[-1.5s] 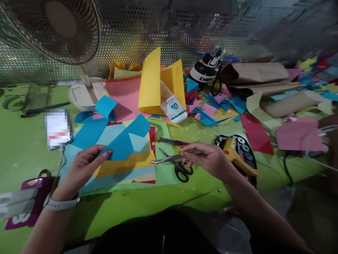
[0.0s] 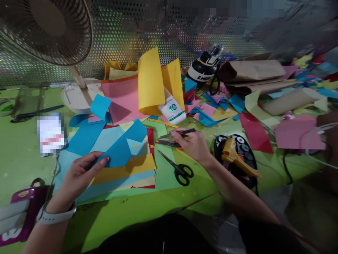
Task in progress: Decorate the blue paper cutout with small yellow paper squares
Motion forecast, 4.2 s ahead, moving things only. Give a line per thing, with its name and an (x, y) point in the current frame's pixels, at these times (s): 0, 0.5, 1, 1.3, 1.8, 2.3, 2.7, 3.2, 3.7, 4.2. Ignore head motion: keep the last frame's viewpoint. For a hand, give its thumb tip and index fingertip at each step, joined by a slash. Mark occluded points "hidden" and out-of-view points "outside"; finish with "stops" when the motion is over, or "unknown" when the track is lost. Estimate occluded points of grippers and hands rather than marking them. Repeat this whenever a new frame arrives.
blue paper cutout: (123, 146) (122, 146) (120, 145) (120, 145) (122, 145) (129, 151) (129, 164) (131, 166) (133, 159) (133, 157)
metal tweezers: (177, 134) (177, 135) (175, 141) (174, 143) (173, 146) (173, 142) (144, 147) (143, 147) (165, 161) (170, 185)
small yellow paper square: hidden hidden (152, 146) (152, 146) (152, 147) (150, 154) (121, 170) (123, 173) hidden hidden
left hand: (109, 161)/(108, 158) (109, 161)/(108, 158) (107, 159)/(106, 156) (106, 160)/(106, 156) (107, 160)/(107, 156) (115, 164)/(116, 164) (118, 172)/(121, 171) (119, 173)/(122, 173) (117, 167)/(120, 168) (118, 167)/(120, 166)
right hand: (172, 132)/(169, 135) (172, 134)/(169, 136) (169, 142)/(165, 142) (167, 145)/(164, 145) (168, 147)/(165, 148) (174, 137)/(171, 140) (143, 141)/(143, 147) (138, 143)/(140, 149) (163, 156)/(161, 161) (166, 191)/(162, 188)

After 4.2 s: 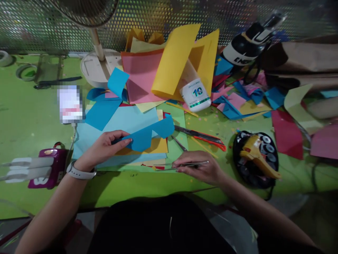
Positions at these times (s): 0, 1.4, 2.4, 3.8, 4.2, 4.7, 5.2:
blue paper cutout: (146, 135) (147, 135) (149, 133) (151, 128) (147, 129) (151, 132) (152, 128)
metal tweezers: (183, 165) (169, 180) (172, 126) (177, 127) (190, 155) (169, 153) (166, 154)
small yellow paper square: hidden (144, 191) (138, 140) (138, 137) (134, 135) (136, 139) (139, 130)
left hand: (132, 142)/(132, 142) (133, 142)/(134, 142) (136, 144)/(140, 143) (134, 142)/(138, 140) (130, 140)/(133, 138) (131, 145)/(135, 141) (130, 134)/(130, 139)
right hand: (177, 170)/(173, 167) (167, 190)/(161, 182) (170, 121)/(170, 125) (178, 122)/(175, 124) (179, 127)/(176, 147) (148, 139)/(159, 146) (151, 133)/(156, 139)

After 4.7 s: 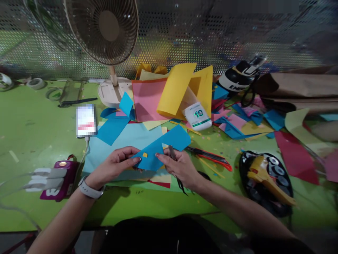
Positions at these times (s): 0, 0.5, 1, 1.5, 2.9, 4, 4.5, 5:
blue paper cutout: (160, 148) (160, 145) (146, 140) (147, 145) (151, 154) (153, 154) (149, 149) (141, 138)
metal tweezers: (177, 169) (174, 171) (163, 186) (167, 201) (173, 159) (172, 151) (185, 145) (184, 176)
small yellow paper square: (145, 155) (148, 145) (132, 140) (135, 143) (138, 148) (140, 149) (135, 145) (127, 138)
left hand: (141, 159)/(145, 156) (140, 150)/(139, 154) (128, 140)/(127, 147) (132, 145)/(127, 149) (140, 149)/(135, 153) (142, 151)/(137, 153) (138, 148)/(135, 148) (129, 141)/(119, 148)
right hand: (157, 155)/(166, 162) (160, 149)/(164, 155) (171, 170)/(153, 175) (152, 204)/(157, 201) (171, 156)/(164, 156) (170, 151)/(165, 148) (183, 143)/(181, 140) (187, 182)/(179, 178)

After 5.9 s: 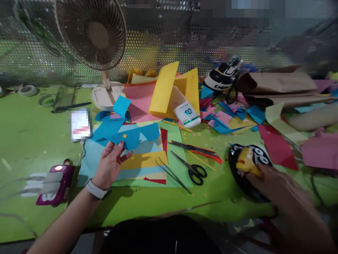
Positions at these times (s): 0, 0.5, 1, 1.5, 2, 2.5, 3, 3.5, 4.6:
blue paper cutout: (135, 135) (137, 137) (136, 139) (137, 138) (138, 138) (138, 138) (138, 138) (136, 136) (127, 131)
yellow glue gun: (248, 163) (260, 158) (163, 153) (152, 152) (152, 152) (152, 152) (152, 152) (170, 160) (249, 166)
small yellow paper square: (125, 136) (125, 138) (125, 138) (126, 139) (127, 139) (127, 139) (127, 139) (126, 138) (115, 132)
left hand: (125, 144)/(117, 148) (125, 144)/(120, 148) (125, 145)/(117, 153) (126, 146)/(122, 152) (126, 146)/(124, 149) (126, 146)/(122, 152) (126, 146)/(121, 153) (126, 144)/(123, 147) (109, 134)/(110, 135)
right hand: (246, 172)/(251, 171) (248, 164)/(252, 160) (158, 162)/(164, 162) (146, 162)/(157, 161) (146, 161)/(155, 161) (146, 161)/(156, 161) (146, 161)/(156, 161) (165, 166)/(173, 162) (215, 177)/(217, 173)

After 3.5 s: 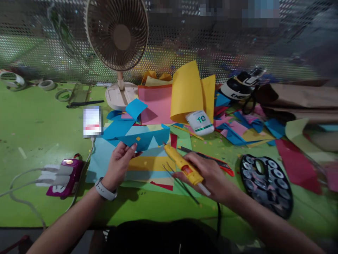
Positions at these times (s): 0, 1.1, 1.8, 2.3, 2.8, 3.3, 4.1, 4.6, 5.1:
blue paper cutout: (148, 138) (139, 131) (139, 132) (140, 133) (141, 134) (141, 133) (142, 135) stops
yellow glue gun: (184, 166) (265, 183) stops
metal tweezers: (182, 184) (182, 184) (187, 182) (190, 178) (191, 184) (199, 169) (206, 149) (208, 151) (208, 151)
small yellow paper square: (138, 138) (127, 131) (127, 131) (127, 132) (128, 132) (128, 132) stops
left hand: (138, 145)/(135, 147) (121, 132)/(122, 133) (122, 133)/(123, 133) (122, 133)/(123, 135) (122, 133)/(124, 135) (123, 134)/(124, 135) (126, 134)/(126, 135) stops
right hand: (176, 171)/(184, 168) (228, 190)/(229, 185) (193, 192)/(193, 192) (199, 191)/(191, 188) (204, 206)/(195, 203) (191, 168)/(186, 171) (200, 151)/(194, 148) (201, 154)/(196, 151) (201, 154)/(195, 152)

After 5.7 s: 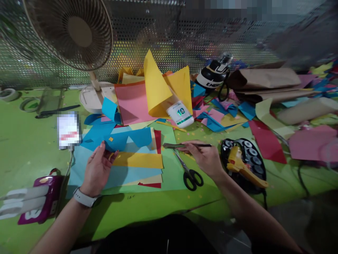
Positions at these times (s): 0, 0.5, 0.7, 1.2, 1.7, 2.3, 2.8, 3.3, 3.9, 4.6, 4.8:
blue paper cutout: (124, 139) (130, 140) (130, 143) (131, 146) (133, 146) (134, 146) (137, 147) (139, 149) (140, 149) (139, 147) (138, 146)
metal tweezers: (189, 145) (159, 142) (149, 138) (149, 139) (149, 139) (154, 142) (154, 163) (160, 171) (164, 166) stops
small yellow paper square: (111, 139) (118, 142) (119, 143) (122, 146) (124, 146) (125, 145) (125, 145) (129, 148) stops
small yellow paper square: (150, 150) (135, 155) (125, 152) (126, 152) (126, 153) (126, 153) (127, 153) (131, 156) stops
left hand: (105, 142)/(107, 143) (114, 149)/(115, 150) (114, 150)/(116, 153) (118, 152)/(121, 153) (124, 157)/(119, 157) (124, 158)/(117, 154) (125, 158)/(118, 155) (129, 161)/(122, 158) (129, 161)/(121, 160) (129, 160)/(122, 160) (130, 161)/(127, 163)
right hand: (186, 145)/(181, 145) (164, 134)/(158, 141) (151, 131)/(147, 139) (151, 131)/(147, 138) (151, 132)/(148, 138) (157, 137)/(153, 140) (152, 164)/(143, 159) (143, 170)/(135, 165) (146, 165)/(138, 161) stops

